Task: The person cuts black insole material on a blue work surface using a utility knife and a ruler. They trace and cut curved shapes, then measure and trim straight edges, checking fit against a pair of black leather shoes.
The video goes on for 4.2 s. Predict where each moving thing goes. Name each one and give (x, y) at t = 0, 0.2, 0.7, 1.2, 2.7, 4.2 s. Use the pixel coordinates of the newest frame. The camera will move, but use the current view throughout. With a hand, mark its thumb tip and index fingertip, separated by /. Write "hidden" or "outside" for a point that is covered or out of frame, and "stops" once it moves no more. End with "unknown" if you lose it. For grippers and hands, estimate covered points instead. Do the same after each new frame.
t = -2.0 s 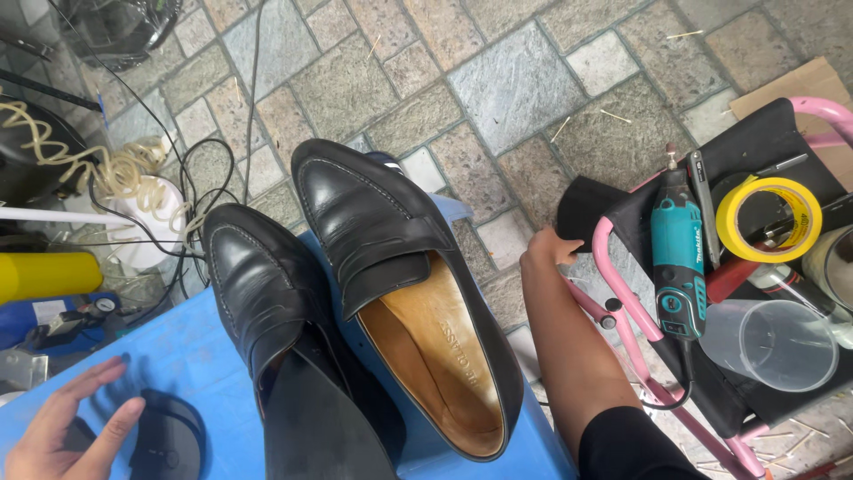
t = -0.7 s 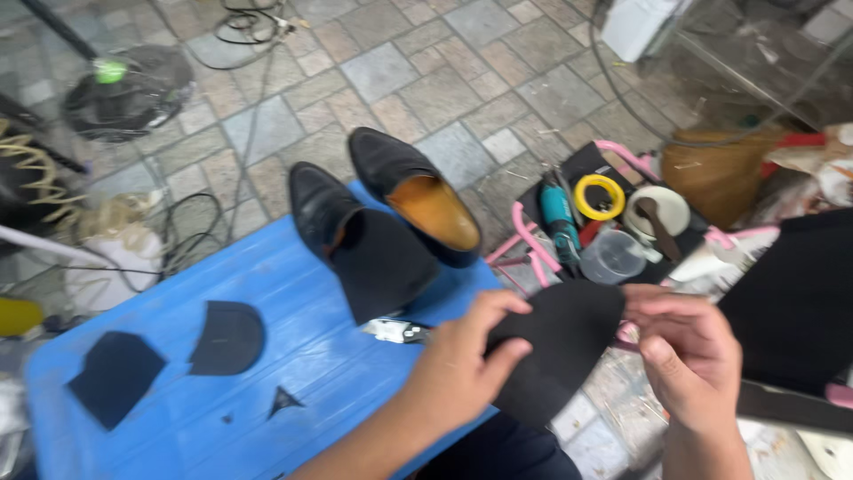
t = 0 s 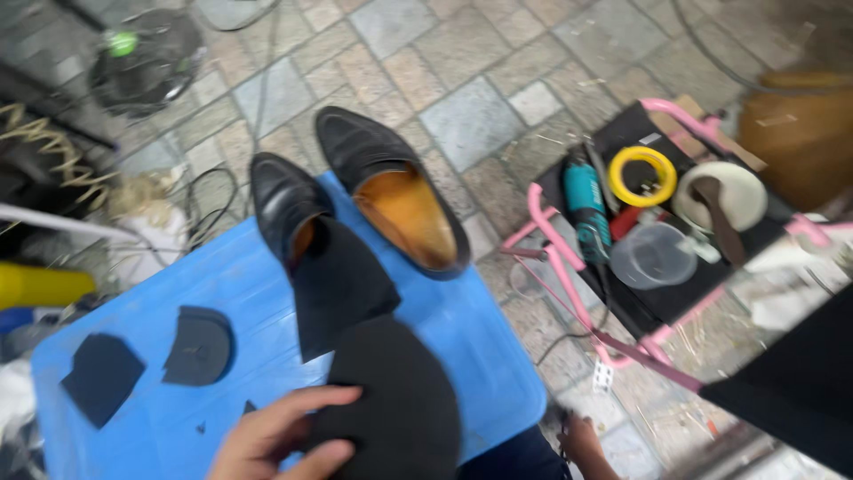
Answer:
black rubber half-sole piece: (393, 400) (235, 384) (199, 367) (121, 477) outside outside
red and black utility knife: (406, 382) (406, 382) (406, 382) (406, 382) (147, 364) outside
rounded black heel piece: (200, 347) (200, 347) (200, 347) (200, 347) (90, 393) (14, 442)
angular black heel piece: (103, 379) (103, 379) (103, 379) (103, 379) (118, 405) (21, 474)
left hand: (338, 453)/(348, 394) (208, 417)/(197, 381) (181, 403)/(161, 361) outside/(81, 474) (111, 433)/(36, 390) (228, 374)/(248, 388)
right hand: (548, 428)/(560, 407) (544, 433)/(556, 414) (566, 401)/(583, 378) (476, 412)/(484, 375) (179, 378)/(198, 355) (317, 275)/(318, 257)

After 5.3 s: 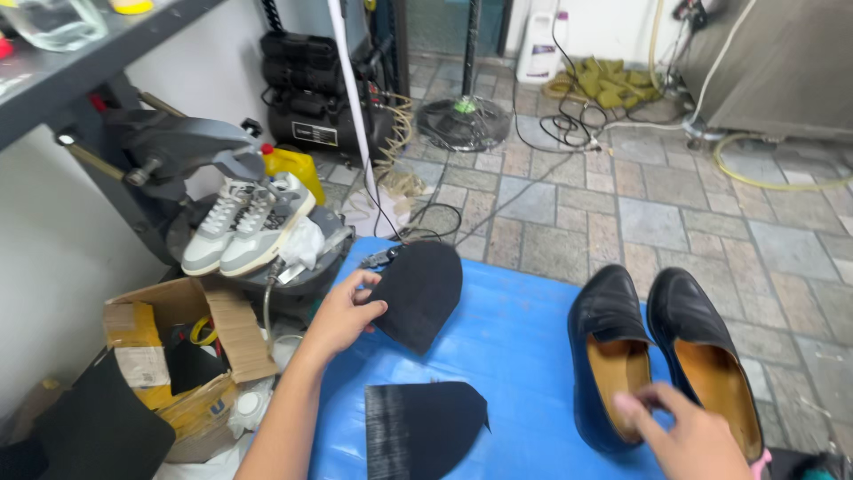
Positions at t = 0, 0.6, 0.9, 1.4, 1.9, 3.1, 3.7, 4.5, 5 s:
black rubber half-sole piece: (424, 427) (424, 427) (424, 427) (433, 420) (474, 395) (572, 333) (531, 440) (513, 414) (508, 416)
glossy black rubber half-sole piece: (418, 293) (406, 303) (386, 314) (387, 303) stops
black leather loafer (first): (610, 353) (535, 322) (431, 288) (430, 272) stops
black leather loafer (second): (704, 360) (704, 360) (704, 360) (704, 360) (684, 350) (658, 374) (663, 344) stops
black thread snips: hidden hidden hidden hidden hidden hidden (753, 380) (606, 431) (597, 433)
left hand: (385, 303)/(384, 286) (368, 298)/(356, 277) (354, 287)/(346, 274) (414, 372)/(405, 347) (471, 377)/(472, 347) (575, 352)/(566, 319) (516, 423)/(512, 413) (501, 397)/(509, 365) (501, 394)/(510, 360)
right hand: (618, 406)/(640, 398) (566, 405)/(598, 405) (484, 356)/(512, 340) (659, 340)/(685, 337) (641, 405)/(662, 399) (674, 376)/(672, 334) (710, 359)/(718, 350) (574, 405)/(558, 387) (564, 409)/(553, 393)

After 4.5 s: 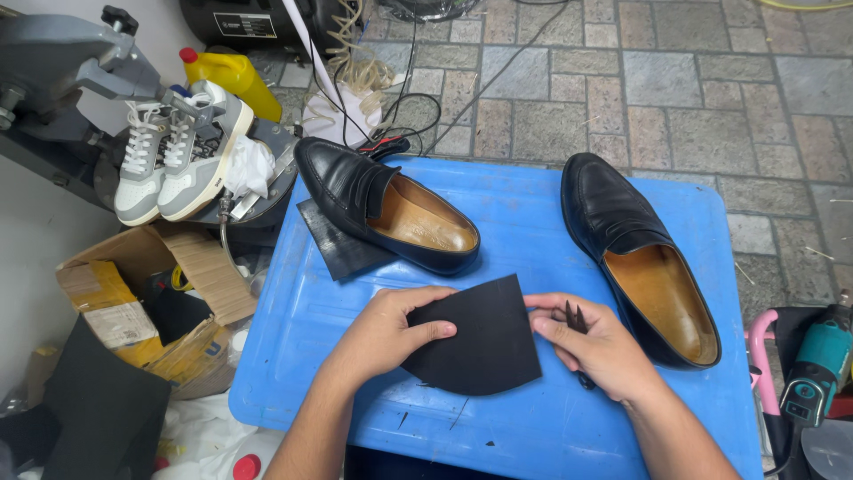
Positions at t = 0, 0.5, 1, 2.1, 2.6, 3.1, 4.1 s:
black rubber half-sole piece: (480, 339) (476, 340) (479, 335) (482, 329) (573, 358) stops
black thread snips: (578, 340) (570, 342) (568, 338) (533, 261) (597, 270) stops
slim metal craft knife: hidden hidden hidden hidden outside (849, 314) outside
left hand: (454, 331)/(463, 295) (457, 326)/(465, 290) (459, 322)/(463, 282) (482, 373)/(470, 299) (529, 409)/(531, 309) (545, 401)/(539, 315) (565, 421)/(576, 323)
right hand: (538, 324)/(525, 306) (530, 328)/(520, 313) (529, 327)/(521, 312) (546, 305)/(530, 259) (777, 444)/(756, 436) outside outside

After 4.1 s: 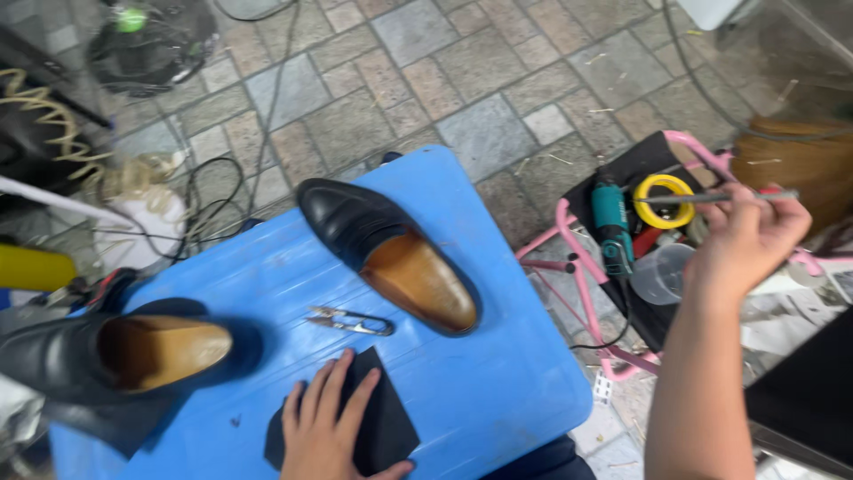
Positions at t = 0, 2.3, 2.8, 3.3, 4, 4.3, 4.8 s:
slim metal craft knife: (713, 197) (518, 346) (454, 395) (298, 360) (289, 414) (278, 427) (219, 457)
right hand: (745, 193)/(775, 197) (507, 375)/(489, 365) (471, 404)/(465, 390) (308, 370)/(320, 362) (307, 417)/(313, 412) (298, 429)/(307, 422) (255, 456)/(270, 455)

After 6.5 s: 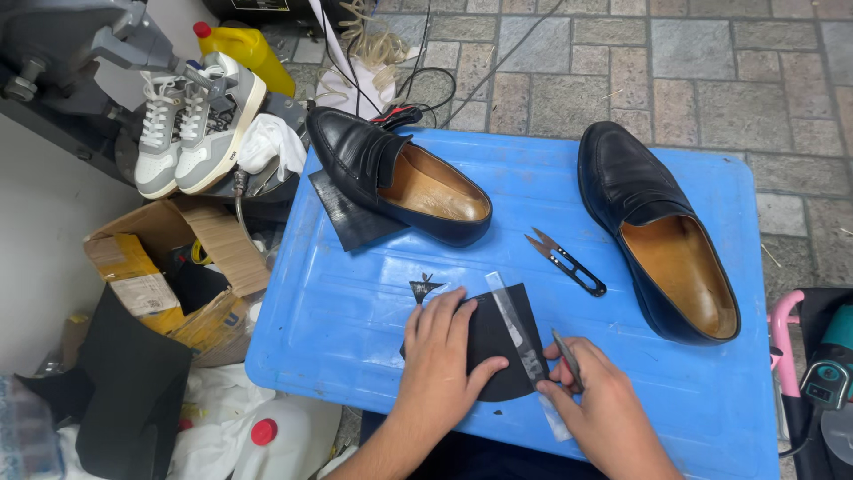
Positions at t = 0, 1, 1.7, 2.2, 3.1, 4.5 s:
black rubber half-sole piece: (485, 344) (465, 337) (466, 334) (463, 330) (458, 327) (454, 328)
slim metal craft knife: (566, 357) (602, 355) (597, 348) (600, 324) stops
small steel ruler: (525, 352) (523, 344) (529, 336) (529, 329) stops
left hand: (507, 364)/(469, 300) (531, 389)/(502, 285) (543, 385)/(508, 279) (542, 378)/(508, 278) (544, 378)/(517, 287) (542, 374)/(520, 303)
right hand: (533, 387)/(549, 350) (561, 380)/(582, 383) (557, 376)/(592, 375) (557, 357)/(591, 355) (559, 348)/(593, 354) (564, 347)/(595, 352)

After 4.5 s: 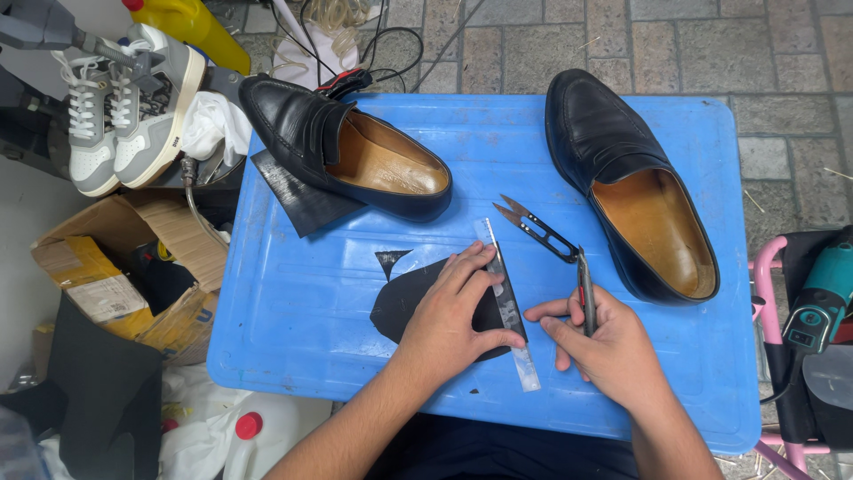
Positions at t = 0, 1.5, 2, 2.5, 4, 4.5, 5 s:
black rubber half-sole piece: (444, 304) (442, 289) stops
slim metal craft knife: (585, 293) (543, 267) (559, 271) (553, 279) stops
small steel ruler: (508, 304) (505, 277) stops
left hand: (525, 351)/(500, 279) (515, 298)/(487, 237) (515, 297)/(485, 232) (515, 302)/(489, 234) (516, 304)/(490, 242) (517, 304)/(492, 250) (516, 299)/(492, 257)
right hand: (548, 321)/(580, 325) (513, 309)/(517, 273) (522, 315)/(521, 273) (522, 326)/(534, 305) (523, 332)/(546, 317) stops

